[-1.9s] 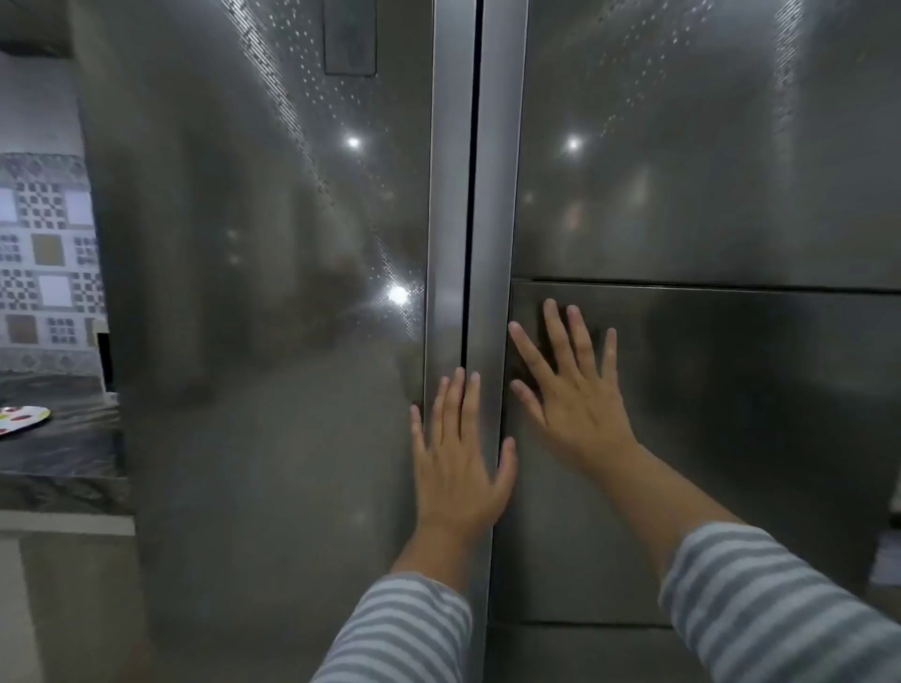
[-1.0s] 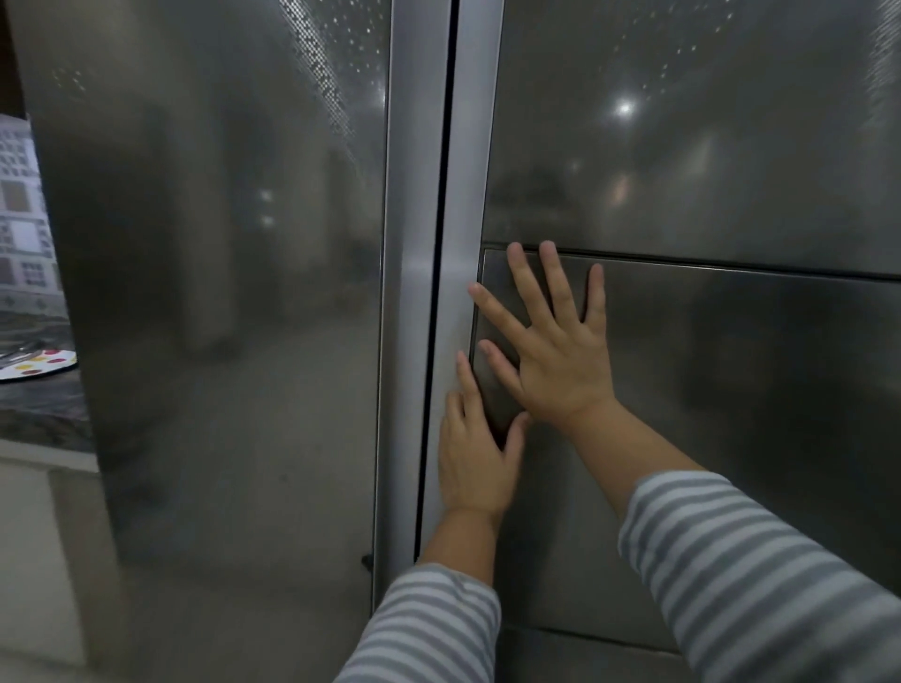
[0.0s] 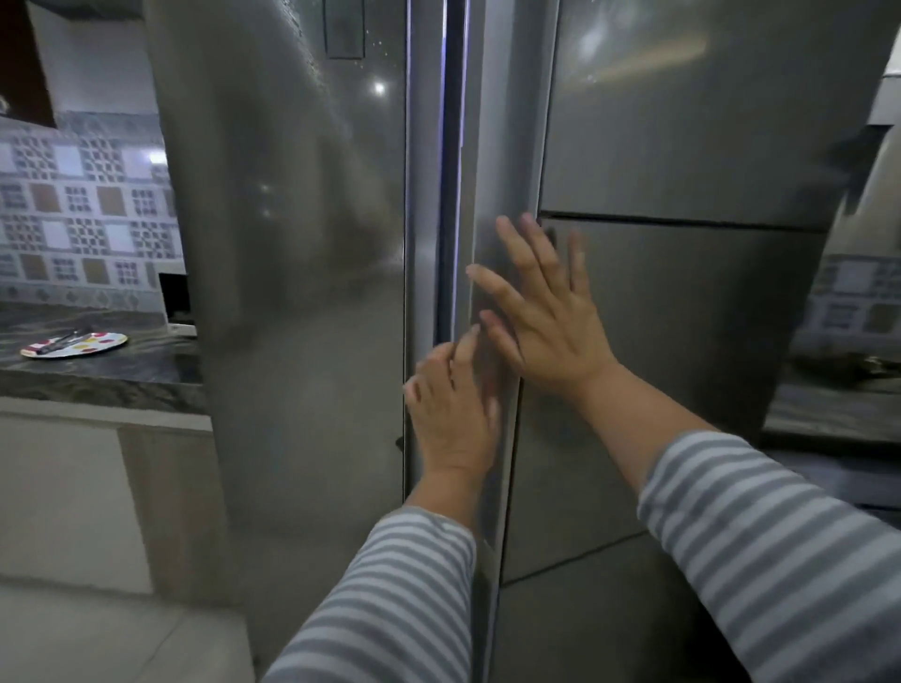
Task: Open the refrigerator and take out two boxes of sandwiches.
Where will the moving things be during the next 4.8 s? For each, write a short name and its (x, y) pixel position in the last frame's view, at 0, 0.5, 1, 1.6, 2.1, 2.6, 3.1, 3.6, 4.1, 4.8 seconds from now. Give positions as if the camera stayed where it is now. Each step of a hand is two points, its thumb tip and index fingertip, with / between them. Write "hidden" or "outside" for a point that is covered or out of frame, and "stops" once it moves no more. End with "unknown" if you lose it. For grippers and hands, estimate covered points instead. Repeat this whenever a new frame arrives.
stainless steel refrigerator door: (648, 338) (652, 390) (840, 441) outside (856, 360) stops
left hand: (491, 377)/(463, 327) (630, 495)/(530, 358) outside/(728, 439) (735, 555)/(720, 522) (510, 436)/(508, 395) (525, 348)/(521, 324) (547, 297)/(541, 278) (559, 297)/(539, 272) (547, 295)/(531, 267) (542, 314)/(526, 273)
right hand: (484, 305)/(472, 257) (574, 397)/(576, 300) (871, 489)/(876, 354) outside/(896, 551) (565, 462)/(560, 401) (561, 362)/(571, 334) (573, 293)/(582, 276) (563, 289)/(575, 274) (561, 291)/(575, 270) (564, 305)/(581, 279)

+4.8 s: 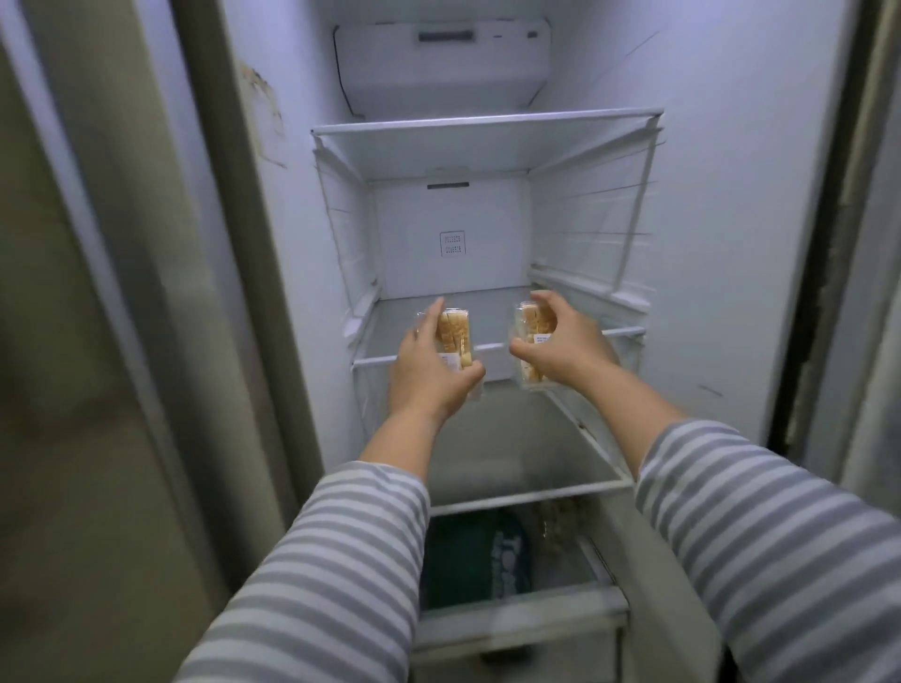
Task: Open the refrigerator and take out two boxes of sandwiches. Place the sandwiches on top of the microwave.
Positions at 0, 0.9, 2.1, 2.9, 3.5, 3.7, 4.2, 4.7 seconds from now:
clear plastic sandwich box: (455, 345) hidden hidden outside outside outside outside outside
clear plastic sandwich box: (534, 339) hidden hidden outside outside outside outside outside

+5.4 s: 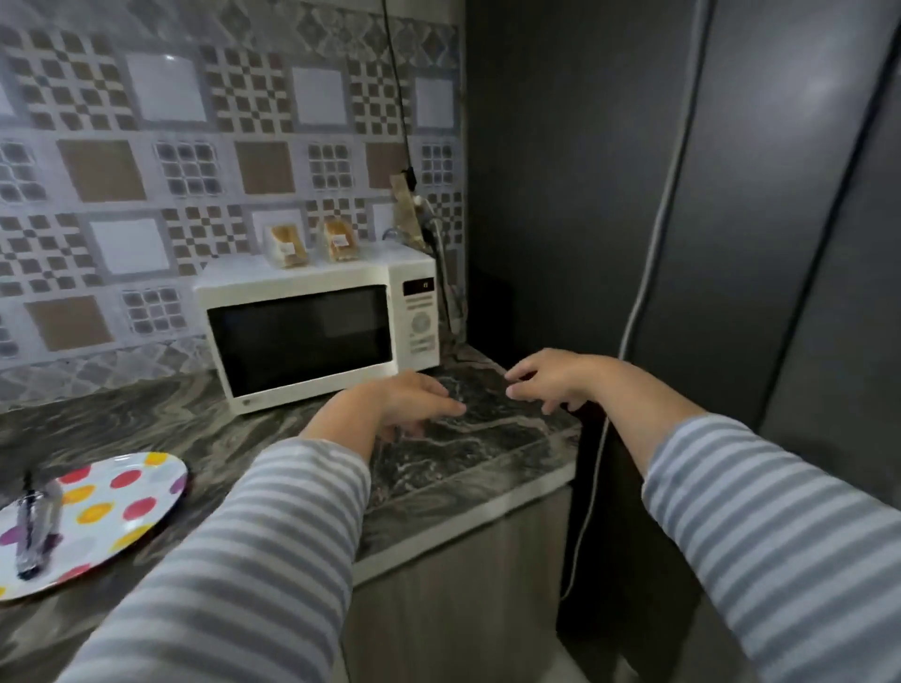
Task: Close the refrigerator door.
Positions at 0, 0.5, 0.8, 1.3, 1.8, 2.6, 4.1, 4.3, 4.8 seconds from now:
left hand: (469, 404)/(450, 394) outside outside outside outside outside outside outside outside
right hand: (503, 388)/(501, 375) outside outside outside outside outside outside outside outside

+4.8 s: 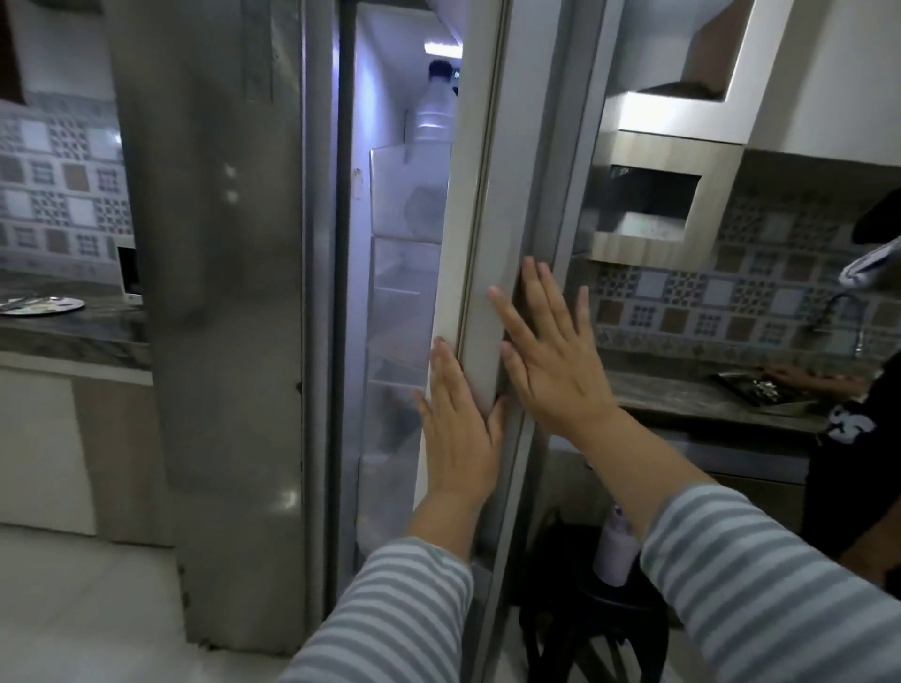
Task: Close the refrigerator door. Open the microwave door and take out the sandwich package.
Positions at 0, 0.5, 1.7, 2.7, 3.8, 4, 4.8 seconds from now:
stainless steel refrigerator door: (500, 324) (473, 298) (424, 274) (364, 285) hidden hidden hidden
left hand: (509, 393)/(443, 342) (386, 360)/(337, 316) (384, 324)/(331, 301) (209, 353)/(216, 340) outside outside (135, 263)/(143, 259)
right hand: (504, 336)/(498, 279) (400, 316)/(383, 261) (348, 280)/(340, 242) (236, 320)/(240, 324) (1, 311)/(1, 318) (21, 303)/(23, 311) (157, 261)/(160, 263)

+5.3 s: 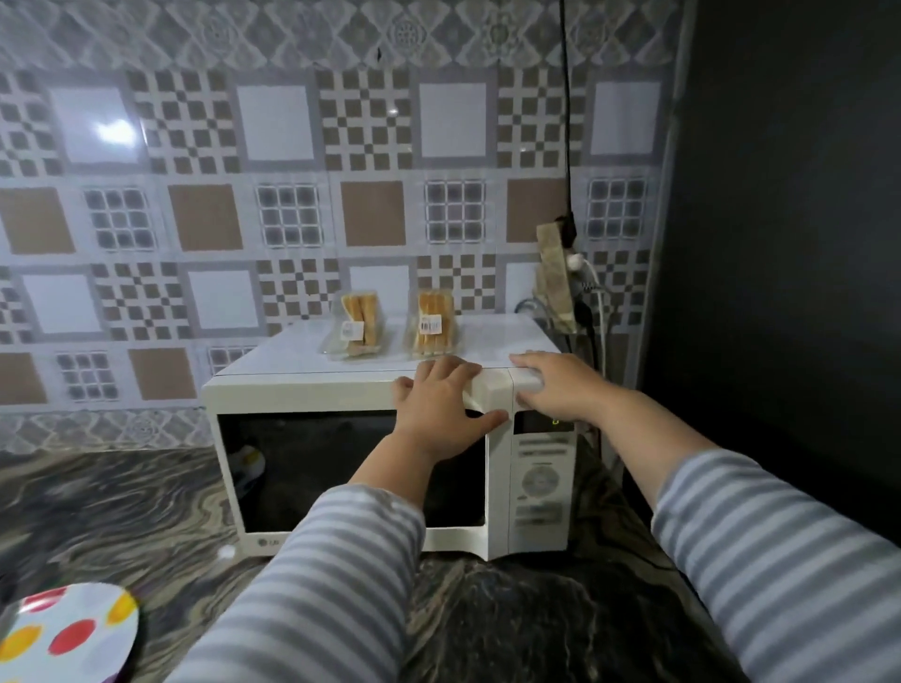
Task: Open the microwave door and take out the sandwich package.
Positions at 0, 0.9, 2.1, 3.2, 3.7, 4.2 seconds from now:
white microwave door with dark window: (352, 465) (352, 465) (354, 487) (267, 581) (195, 596) (128, 531)
left hand: (504, 405)/(479, 360) (519, 408)/(477, 358) (515, 467)/(473, 395) outside outside (307, 481)/(305, 410)
right hand: (514, 393)/(509, 351) (514, 394)/(510, 352) (523, 389)/(521, 355) outside/(30, 580) (10, 674)/(123, 576) (378, 469)/(402, 437)

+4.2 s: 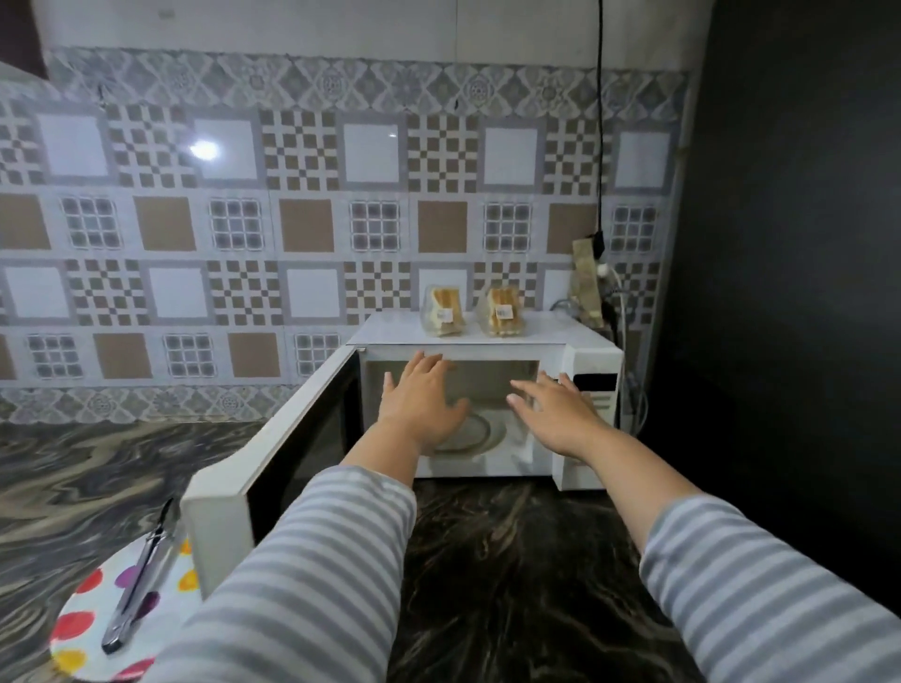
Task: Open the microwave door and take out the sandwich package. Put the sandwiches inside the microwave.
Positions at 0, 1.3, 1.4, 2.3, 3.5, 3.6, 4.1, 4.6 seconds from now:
clear plastic sandwich box: (443, 311) (449, 304) (450, 304) (500, 518) (473, 577) (472, 578) (469, 580) (471, 571)
clear plastic sandwich box: (503, 311) (497, 309) (499, 308) (570, 522) (579, 569) stops
left hand: (466, 396)/(453, 355) (463, 305)/(439, 273) (465, 303)/(442, 272) (523, 522)/(484, 467) (470, 639)/(437, 585) (464, 636)/(436, 584) (467, 637)/(434, 570) (472, 621)/(439, 561)
right hand: (508, 391)/(511, 378) (481, 302)/(497, 278) (484, 302)/(501, 276) (549, 521)/(563, 466) (487, 643)/(473, 628) (484, 636)/(473, 628) (484, 627)/(481, 638) (488, 613)/(481, 610)

